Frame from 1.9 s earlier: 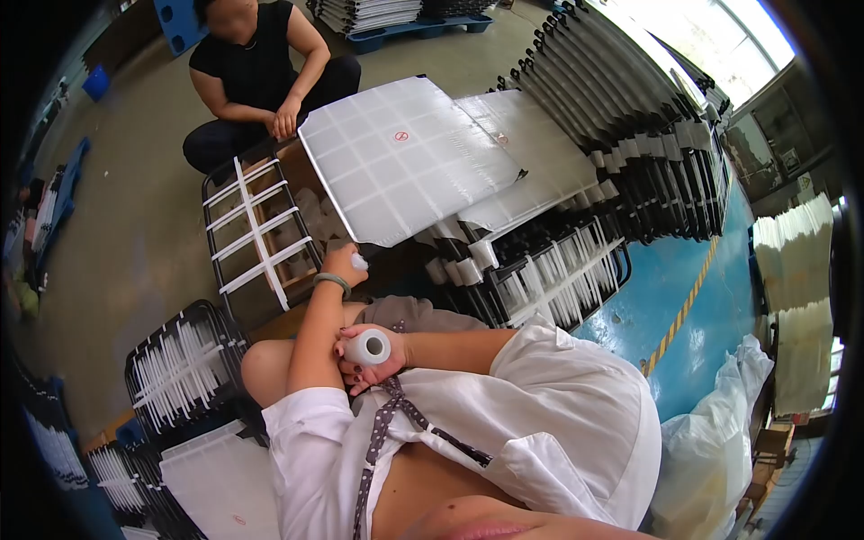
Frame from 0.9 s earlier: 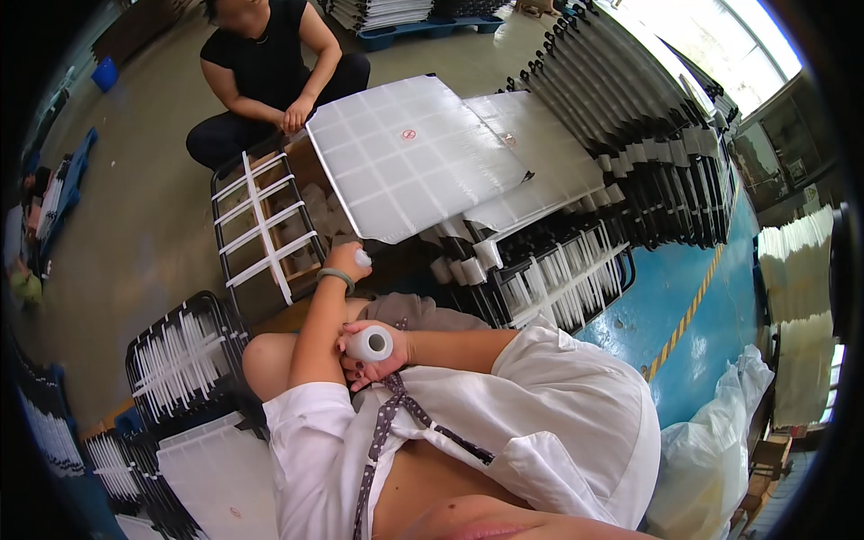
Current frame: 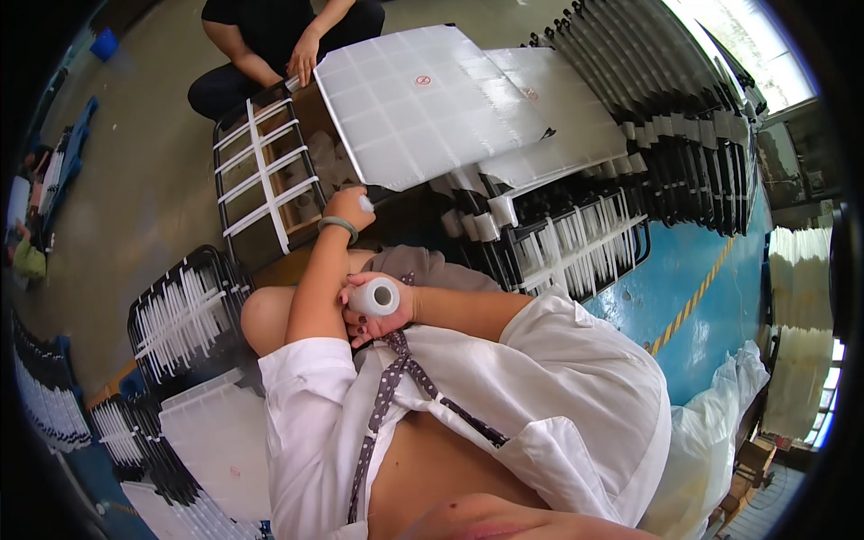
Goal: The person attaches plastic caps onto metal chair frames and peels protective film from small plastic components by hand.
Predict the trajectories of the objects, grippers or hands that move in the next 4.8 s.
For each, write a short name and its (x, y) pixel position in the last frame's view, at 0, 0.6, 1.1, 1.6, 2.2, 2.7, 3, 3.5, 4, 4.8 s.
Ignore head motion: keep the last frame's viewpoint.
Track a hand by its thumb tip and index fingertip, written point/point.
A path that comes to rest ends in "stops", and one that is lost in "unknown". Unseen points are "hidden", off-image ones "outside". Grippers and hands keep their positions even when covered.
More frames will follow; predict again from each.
left hand: (367, 212)/(364, 194) (372, 221)/(362, 196) (366, 191)/(355, 188) (360, 191)/(354, 191) (358, 192)/(352, 190) (358, 192)/(353, 191) (359, 193)/(353, 191) (367, 218)/(358, 197) stops

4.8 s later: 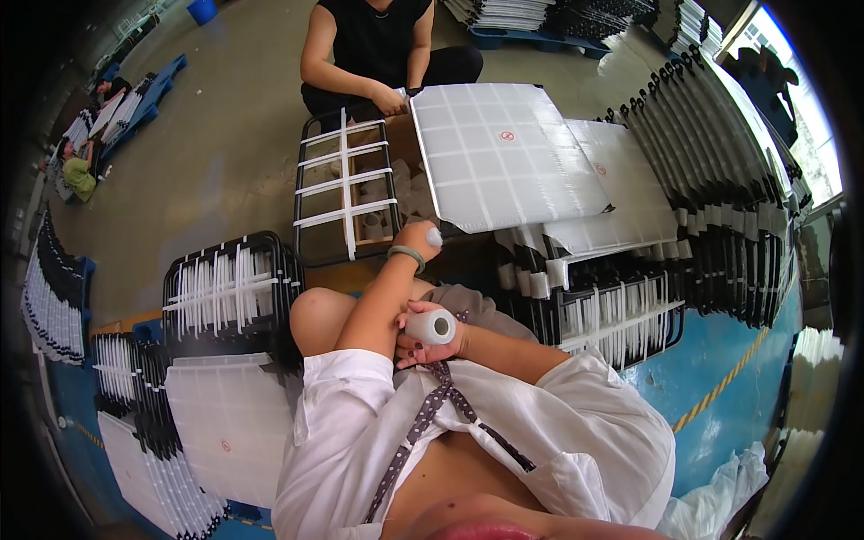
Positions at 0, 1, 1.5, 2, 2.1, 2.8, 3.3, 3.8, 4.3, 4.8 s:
roll of clear plastic film: (432, 327) (431, 329) (431, 330) (431, 331) (430, 331) (432, 331) (432, 331) (430, 332) (403, 342) (419, 359)
left hand: (436, 247)/(433, 230) (436, 249)/(432, 230) (436, 250)/(431, 229) (436, 249)/(432, 228) (436, 248)/(432, 227) (437, 243)/(427, 217) (429, 255)/(425, 234) (439, 246)/(431, 224) (358, 237)/(359, 226) (367, 240)/(365, 231)
right hand: (409, 303)/(401, 324) (408, 304)/(405, 326) (408, 304)/(403, 326) (408, 304)/(401, 326) (408, 304)/(400, 327) (409, 304)/(403, 328) (408, 304)/(403, 327) (414, 302)/(399, 326) (411, 357)/(389, 337) (403, 175)/(398, 173)

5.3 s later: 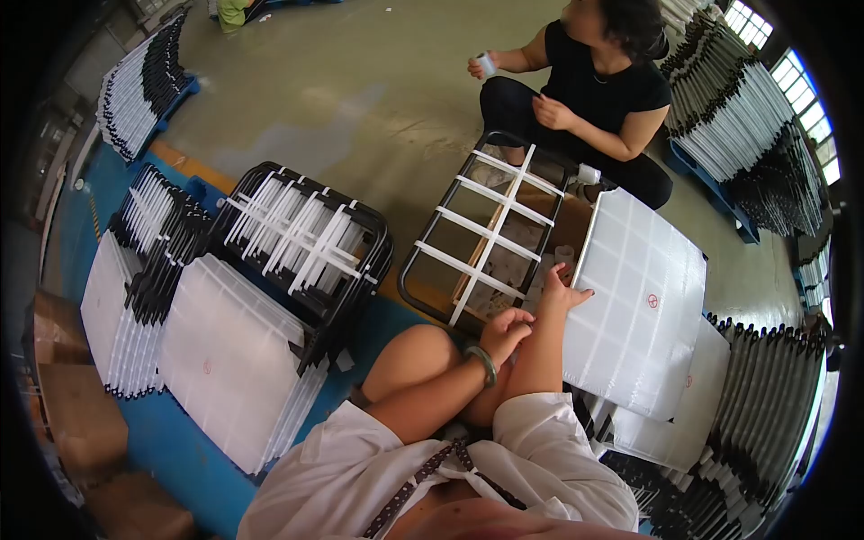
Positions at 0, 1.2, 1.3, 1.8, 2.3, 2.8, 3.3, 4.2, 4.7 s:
black metal folding chair frame with white panel and straps: (601, 281) (709, 333) (728, 383) outside outside (652, 498) (653, 447) (640, 434) (635, 437)
left hand: (527, 329)/(531, 319) (526, 390)/(535, 391) (514, 409)/(521, 406) (491, 353)/(498, 351) (538, 406)/(546, 406) (555, 505)/(573, 490) (601, 467)/(600, 455) (583, 423)/(589, 395) (552, 425)/(555, 414)
right hand: (593, 290)/(580, 275) (684, 417)/(693, 403) (700, 469)/(718, 450) unknown

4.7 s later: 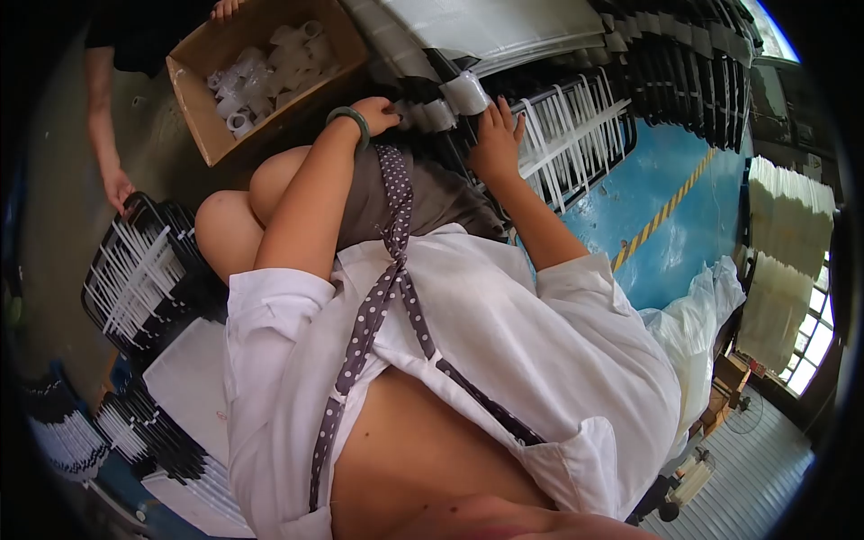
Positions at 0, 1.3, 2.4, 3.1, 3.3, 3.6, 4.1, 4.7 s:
black metal folding chair frame with white panel and straps: (489, 47) (485, 18) stops
left hand: (393, 120)/(390, 111) (397, 107)/(395, 97) outside/(382, 507) (320, 509)/(356, 467) (302, 231)/(300, 205) (300, 149)/(295, 139) (287, 144)/(283, 132) (282, 121)/(279, 112)
right hand: (477, 143)/(484, 102) (431, 92)/(441, 57) (426, 96)/(431, 62) (425, 94)/(427, 64) (426, 98)/(432, 62) (311, 110)/(298, 83) (297, 117)/(294, 114) (313, 120)/(316, 118)

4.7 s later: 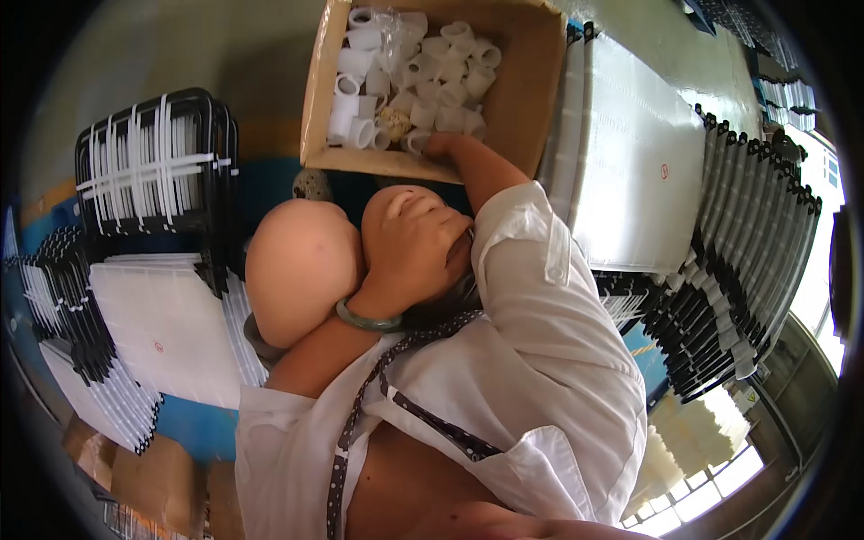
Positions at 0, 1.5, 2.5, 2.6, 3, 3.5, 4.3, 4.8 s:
white protective plastic sleeve: hidden (382, 345) (478, 170) (482, 184) (478, 209) (469, 214) (469, 226) (478, 223)
left hand: (461, 244)/(464, 226) (382, 371)/(391, 318) (449, 171)/(475, 158) (448, 188)/(475, 180) (470, 214)/(497, 186) (481, 222)/(482, 200) (477, 218)/(493, 196) (468, 206)/(496, 186)
right hand: (428, 147)/(430, 142) (389, 343)/(404, 319) (480, 230)/(488, 214) (472, 224)/(487, 204) (464, 217)/(468, 203) (461, 213)/(456, 202) (451, 242)/(450, 228) (485, 240)/(471, 237)

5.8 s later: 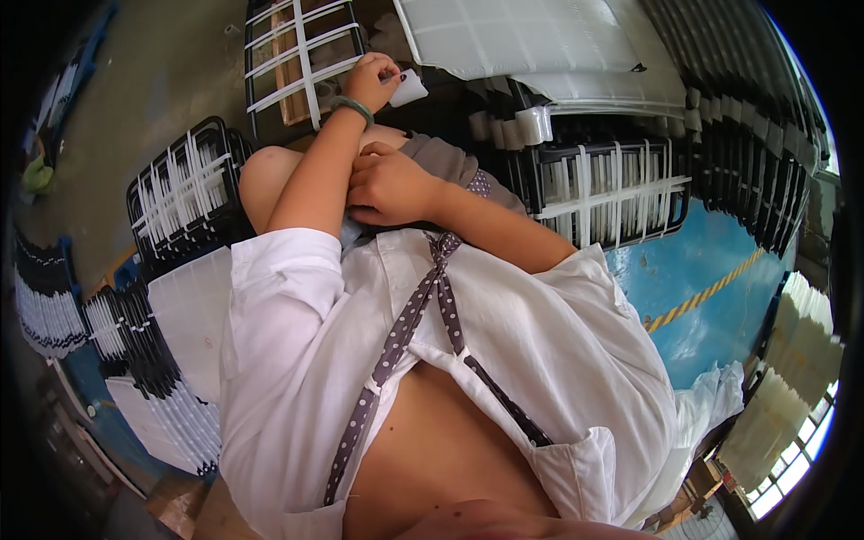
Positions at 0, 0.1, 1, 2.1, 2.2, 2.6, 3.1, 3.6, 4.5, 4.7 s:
roll of clear plastic film: (350, 232) (347, 235) (378, 135) (431, 88) (430, 92) (421, 94) (418, 94) (417, 109) stops
left hand: (396, 76)/(393, 71) (398, 75)/(396, 71) (384, 81)/(394, 71) (407, 81)/(397, 73) (409, 82)/(396, 74) (409, 86)/(394, 82) (400, 81)/(395, 78) (381, 63)/(383, 65) (402, 80)/(406, 77) (400, 81)/(404, 76)
right hand: (359, 213)/(354, 202) (357, 224)/(351, 209) (388, 159)/(393, 116) (411, 102)/(448, 79) (406, 106)/(442, 85) (408, 110)/(434, 81) (404, 108)/(430, 80) (400, 116)/(431, 103) (416, 113)/(433, 103) (417, 115)/(432, 98)

